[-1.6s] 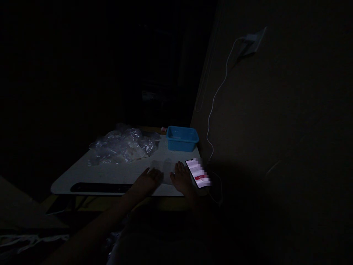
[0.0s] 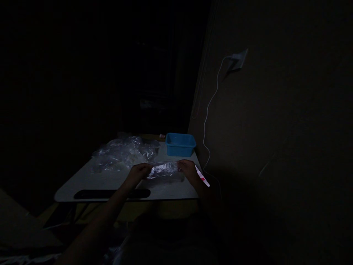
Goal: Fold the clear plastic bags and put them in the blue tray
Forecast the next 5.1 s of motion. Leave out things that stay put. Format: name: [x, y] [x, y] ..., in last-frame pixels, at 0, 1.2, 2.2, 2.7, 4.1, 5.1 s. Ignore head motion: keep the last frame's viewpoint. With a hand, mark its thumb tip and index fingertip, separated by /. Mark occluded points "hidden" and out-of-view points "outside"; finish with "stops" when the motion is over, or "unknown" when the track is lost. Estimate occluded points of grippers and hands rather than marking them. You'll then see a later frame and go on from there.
clear plastic bag: [164, 172] [162, 183] [165, 180] stops
left hand: [153, 167]/[151, 171] [160, 179]/[162, 171] [162, 177]/[161, 169] [162, 175]/[164, 169] [168, 179]/[168, 172] [166, 179]/[164, 171]
right hand: [177, 162]/[175, 165] [160, 177]/[162, 169] [168, 175]/[172, 168] [168, 175]/[172, 168] stops

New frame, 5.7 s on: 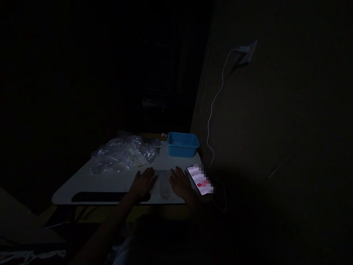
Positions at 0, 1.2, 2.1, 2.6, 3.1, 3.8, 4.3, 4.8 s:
clear plastic bag: [164, 182] [166, 183] [164, 184] [162, 184] [162, 183] [163, 184] [165, 178] [166, 175]
right hand: [169, 178]/[171, 170] [179, 171]/[174, 166] [172, 175]/[169, 168] [168, 175]/[166, 175] [171, 172]/[172, 172] [168, 166]/[169, 169] [173, 176]/[173, 175] [176, 172]/[175, 172]

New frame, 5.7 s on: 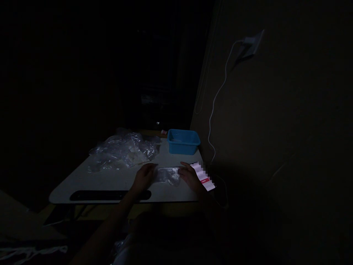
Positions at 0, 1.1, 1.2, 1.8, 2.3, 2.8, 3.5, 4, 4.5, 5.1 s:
left hand: [154, 170]/[157, 166] [161, 178]/[163, 169] [160, 179]/[164, 169] [161, 177]/[163, 169] [162, 177]/[163, 168] [161, 178]/[163, 169] [162, 177]/[163, 169] [162, 177]/[164, 166] [164, 178]/[163, 167] [157, 170]/[158, 176]
right hand: [181, 170]/[181, 163] [165, 176]/[165, 163] [159, 176]/[159, 164] [167, 175]/[169, 167] [175, 173]/[181, 164] [165, 180]/[167, 168] [175, 175]/[179, 167] [172, 172]/[169, 162] unknown

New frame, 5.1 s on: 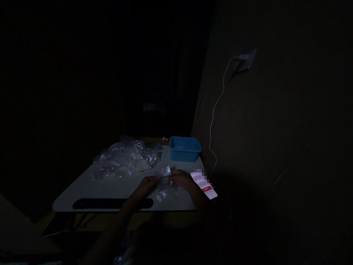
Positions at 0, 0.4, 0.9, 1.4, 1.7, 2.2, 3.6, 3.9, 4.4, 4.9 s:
left hand: [160, 177]/[160, 183] [161, 179]/[159, 185] [159, 180]/[156, 185] [157, 180]/[159, 182] [157, 181]/[159, 182] [158, 177]/[160, 171] [167, 192]/[170, 180] [167, 192]/[170, 179] [161, 187]/[163, 177] [160, 189]/[163, 178]
right hand: [168, 178]/[167, 179] [166, 181]/[167, 183] [169, 179]/[170, 183] [170, 179]/[168, 181] [171, 178]/[168, 175] [176, 179]/[173, 169] [165, 185]/[166, 176] [165, 185]/[167, 175] unknown

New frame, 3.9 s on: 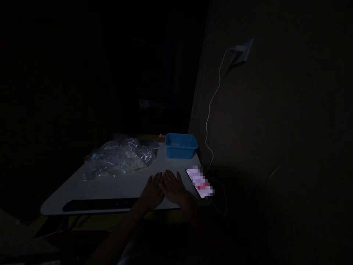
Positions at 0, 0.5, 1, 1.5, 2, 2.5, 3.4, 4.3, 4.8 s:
left hand: [163, 190]/[166, 177] [157, 186]/[158, 175] [156, 188]/[158, 176] [157, 187]/[158, 176] [158, 185]/[157, 175] [157, 184]/[154, 175] [163, 188]/[166, 177] [158, 185]/[159, 174] [159, 184]/[159, 173]

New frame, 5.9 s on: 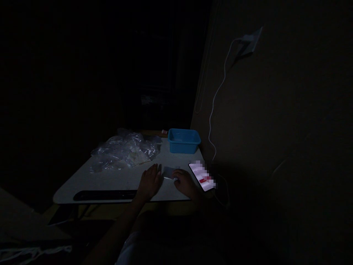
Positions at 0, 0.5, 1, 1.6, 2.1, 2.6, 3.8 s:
left hand: [159, 175]/[160, 166] [169, 178]/[173, 170] [167, 178]/[168, 169] [174, 186]/[178, 173] [173, 186]/[175, 173] [169, 180]/[169, 170] [173, 186]/[175, 173]
right hand: [177, 181]/[170, 178] [178, 177]/[172, 171] [170, 177]/[174, 168] [170, 177]/[173, 168] [170, 177]/[173, 168] [170, 177]/[174, 167] [170, 179]/[172, 170]

